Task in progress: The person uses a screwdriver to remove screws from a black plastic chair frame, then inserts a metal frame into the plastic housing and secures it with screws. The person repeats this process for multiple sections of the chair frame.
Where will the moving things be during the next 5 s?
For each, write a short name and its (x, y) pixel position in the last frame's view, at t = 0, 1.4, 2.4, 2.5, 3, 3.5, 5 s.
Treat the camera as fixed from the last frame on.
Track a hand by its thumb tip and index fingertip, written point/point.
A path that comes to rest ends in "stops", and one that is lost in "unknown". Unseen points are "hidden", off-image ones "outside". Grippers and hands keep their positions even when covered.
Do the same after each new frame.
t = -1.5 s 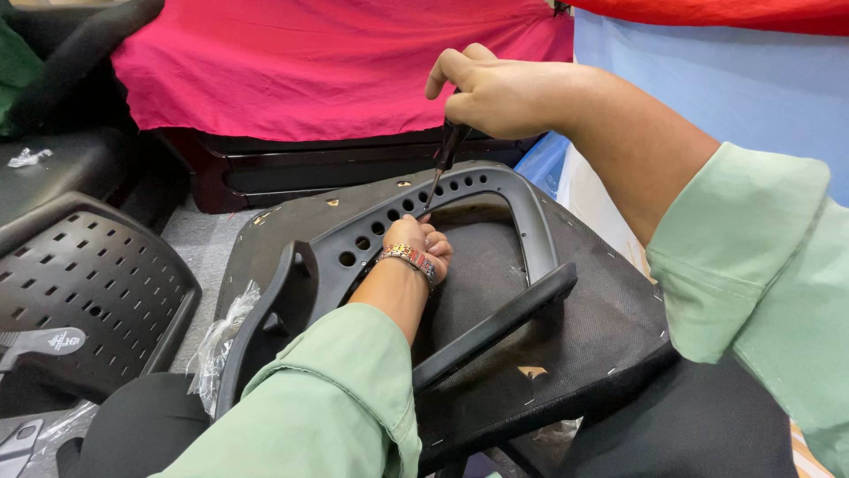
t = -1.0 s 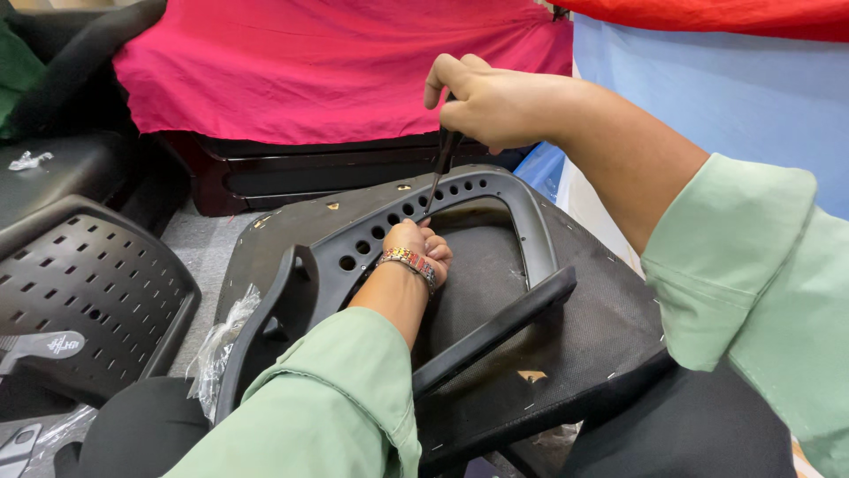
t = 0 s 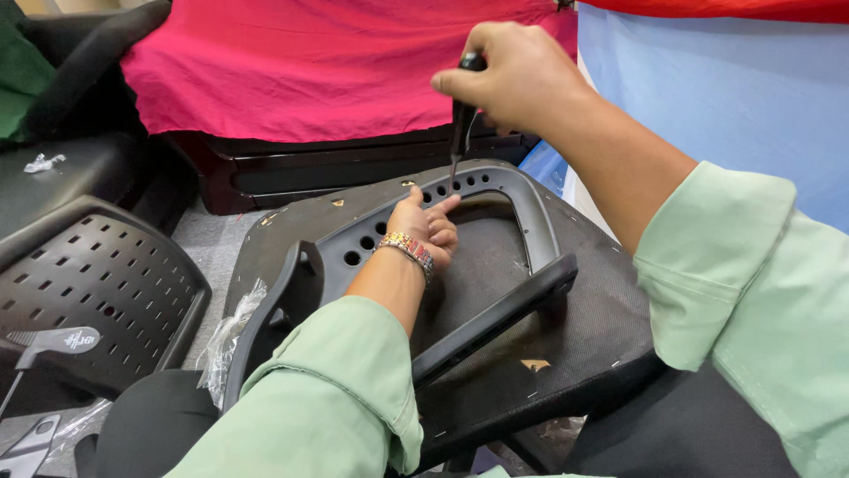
black-handled screwdriver: (462, 122) (348, 234) (330, 276) (324, 290) hidden hidden (351, 284)
black plastic armrest frame with holes: (342, 271) (391, 258) (391, 258) (348, 234) (359, 235) (362, 234) (361, 245)
small metal screw: hidden (318, 262) (312, 305) (306, 314) (323, 310) (345, 298) (341, 315)
left hand: (411, 187)/(455, 199) (262, 221)/(336, 223) (237, 232)/(228, 274) (254, 257)/(254, 306) (292, 235)/(299, 302) (312, 230)/(300, 292) (327, 246)/(305, 303)
right hand: (443, 73)/(476, 72) (332, 266)/(312, 257) (318, 310)/(315, 300) (313, 320)/(310, 309) (331, 316)/(327, 309) (347, 304)/(351, 293) (345, 319)/(350, 308)

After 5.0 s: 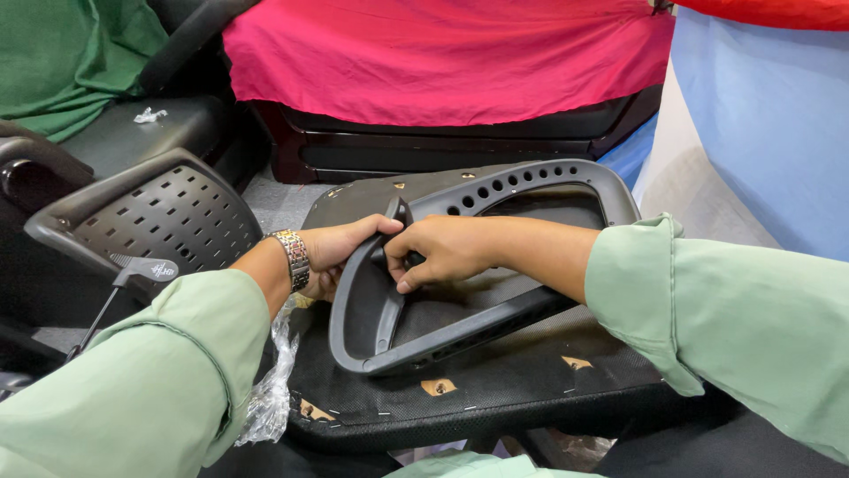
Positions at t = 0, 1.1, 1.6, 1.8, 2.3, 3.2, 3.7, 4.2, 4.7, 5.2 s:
black-handled screwdriver: (414, 259) (416, 265) (421, 223) (423, 203) (431, 147) (395, 197) (390, 197) (374, 205) stops
black plastic armrest frame with holes: (431, 222) (432, 222) (433, 221) (431, 223) (423, 236) stops
right hand: (404, 292)/(410, 283) (404, 301)/(410, 291) (406, 297)/(412, 287) (402, 296)/(409, 286) (418, 163)/(400, 146) (360, 150)/(357, 135) (355, 153)/(353, 139) (334, 184)/(329, 147) (352, 163)/(333, 153) (324, 149)/(300, 135)

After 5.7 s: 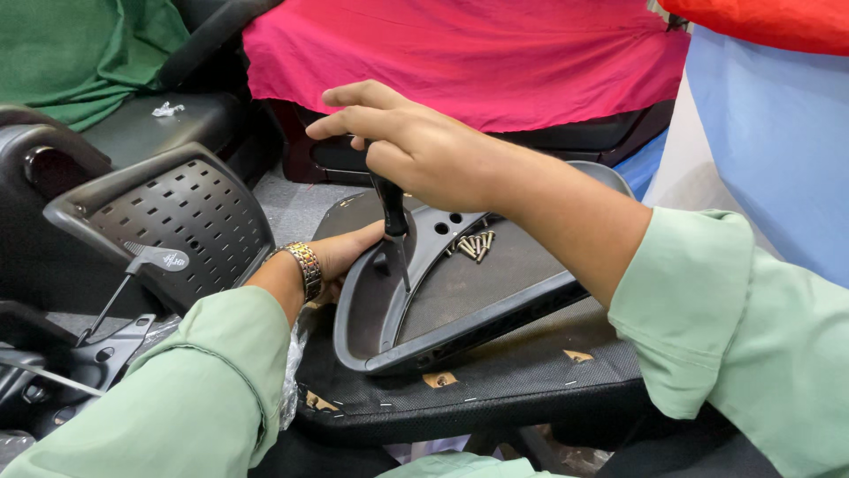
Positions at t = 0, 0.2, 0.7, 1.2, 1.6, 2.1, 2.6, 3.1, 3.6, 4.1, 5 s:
black-handled screwdriver: (393, 207) (398, 213) (395, 218) (392, 217) (397, 220) (388, 221) (390, 219) (396, 216) (483, 152) (423, 214) (421, 214)
black plastic armrest frame with holes: (428, 243) (427, 245) (424, 248) (426, 248) (429, 249) (427, 249) (430, 248) (424, 248) (431, 245) (456, 223) (456, 223)
handful of small screws: hidden hidden hidden hidden hidden hidden hidden hidden hidden (332, 223) (356, 226)
left hand: (394, 226)/(372, 271) (394, 226)/(373, 271) (397, 225)/(375, 270) (396, 226)/(377, 271) (391, 229)/(383, 273) (395, 224)/(374, 269) (394, 231)/(382, 273) (384, 237)/(384, 271) (361, 223)/(367, 250) (307, 178)/(334, 178) (336, 180)/(355, 185)
right hand: (359, 154)/(312, 133) (351, 177)/(336, 159) (360, 189)/(377, 177) (350, 174)/(356, 169) (364, 183)/(387, 184) (350, 190)/(367, 179) (365, 218)/(388, 185) (360, 206)/(409, 179) (450, 58)/(451, 67) (388, 228)/(373, 206) (386, 224)/(385, 203)

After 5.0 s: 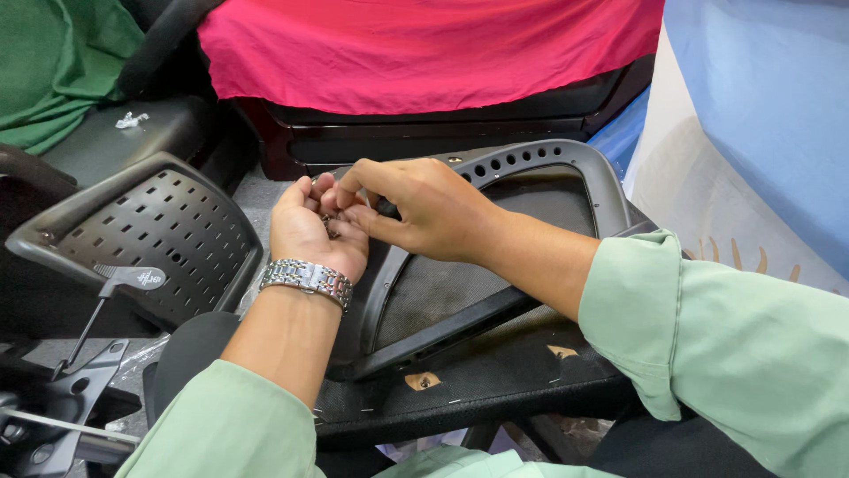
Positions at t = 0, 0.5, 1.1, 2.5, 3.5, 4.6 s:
black-handled screwdriver: (386, 207) (367, 247) (378, 311) (519, 219) (393, 194) (333, 210)
black plastic armrest frame with holes: (424, 212) (424, 212) (391, 236) (390, 232) (382, 245) (379, 228)
small metal screw: (337, 212) (334, 258) (357, 344) (362, 324) (362, 324) (364, 333)
left hand: (302, 179)/(322, 182) (308, 227)/(308, 274) (339, 299)/(329, 341) (335, 286)/(356, 269) (350, 282)/(325, 335) (357, 323)/(351, 344)
right hand: (350, 221)/(347, 199) (348, 267)/(341, 251) (365, 349)/(358, 344) (436, 361)/(441, 309) (387, 192)/(354, 182) (341, 184)/(306, 165)

